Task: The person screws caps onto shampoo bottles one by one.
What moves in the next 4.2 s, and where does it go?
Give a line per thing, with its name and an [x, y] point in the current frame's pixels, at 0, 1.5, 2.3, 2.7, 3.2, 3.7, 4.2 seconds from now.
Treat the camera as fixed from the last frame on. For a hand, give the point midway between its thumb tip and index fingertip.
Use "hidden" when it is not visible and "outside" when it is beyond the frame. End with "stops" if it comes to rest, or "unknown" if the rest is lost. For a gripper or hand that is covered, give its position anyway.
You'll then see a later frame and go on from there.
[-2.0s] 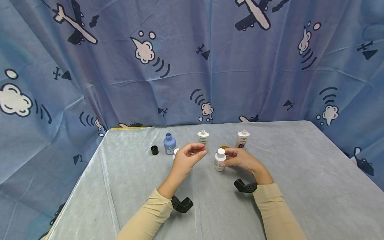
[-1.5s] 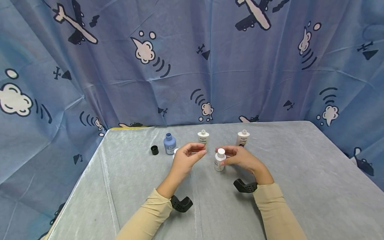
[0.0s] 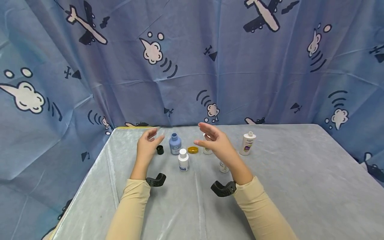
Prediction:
light blue bottle: [175, 145] [175, 145] [175, 145] [175, 145] [179, 135] [191, 128] [210, 137]
black screw cap: [160, 150] [160, 150] [160, 149] [160, 143] [161, 138] [165, 137] [174, 134]
left hand: [167, 131] [169, 144] [169, 148] [169, 142] [171, 137] [175, 136] [184, 133]
right hand: [204, 132] [182, 139] [181, 142] [181, 142] [184, 132] [196, 124] [216, 133]

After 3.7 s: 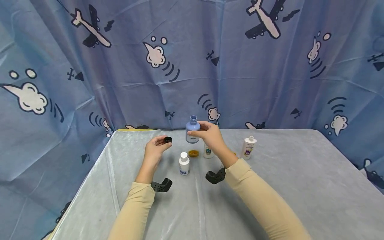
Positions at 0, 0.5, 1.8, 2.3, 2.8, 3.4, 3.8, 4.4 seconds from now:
light blue bottle: [193, 131] [212, 141] [226, 162] [225, 163] [223, 163] [221, 166] stops
black screw cap: [167, 140] [177, 137] [200, 146] [202, 148] [202, 149] [206, 150] [207, 152] [210, 155]
left hand: [176, 139] [185, 136] [208, 145] [210, 147] [209, 146] [213, 147] [215, 149] [218, 153]
right hand: [198, 128] [217, 136] [229, 156] [228, 158] [225, 158] [223, 162] [221, 163] [221, 164]

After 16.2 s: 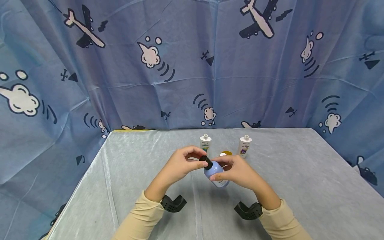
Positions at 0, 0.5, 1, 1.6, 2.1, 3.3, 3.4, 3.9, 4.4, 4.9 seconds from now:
light blue bottle: [216, 173] [216, 174] [215, 174] [216, 173] [216, 174] [214, 174] [214, 174] [212, 172] [208, 168] [192, 149]
black screw cap: [206, 163] [206, 163] [206, 163] [206, 162] [207, 162] [207, 160] [207, 161] [207, 159] [202, 153] [188, 135]
left hand: [214, 160] [215, 160] [215, 160] [216, 160] [216, 159] [215, 159] [215, 159] [216, 158] [211, 151] [198, 133]

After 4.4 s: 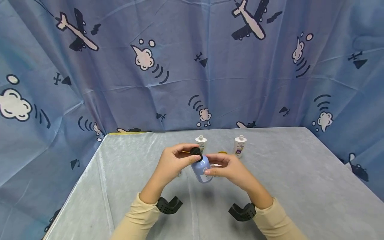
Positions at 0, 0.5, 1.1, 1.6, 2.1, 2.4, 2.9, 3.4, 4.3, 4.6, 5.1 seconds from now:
light blue bottle: [202, 169] [187, 150] [175, 137] [169, 139] [166, 144] [164, 145] [164, 147] [164, 149] [161, 147] stops
black screw cap: [196, 154] [182, 136] [173, 125] [167, 127] [164, 132] [162, 134] [162, 137] stops
left hand: [206, 152] [192, 134] [183, 123] [177, 125] [174, 129] [172, 132] [171, 134] [171, 137] [189, 142] [194, 145] [194, 146]
right hand: [211, 164] [211, 164] [208, 166] [208, 167] [208, 168] [207, 169] [207, 169] [206, 169] [206, 169] [212, 160] [217, 139]

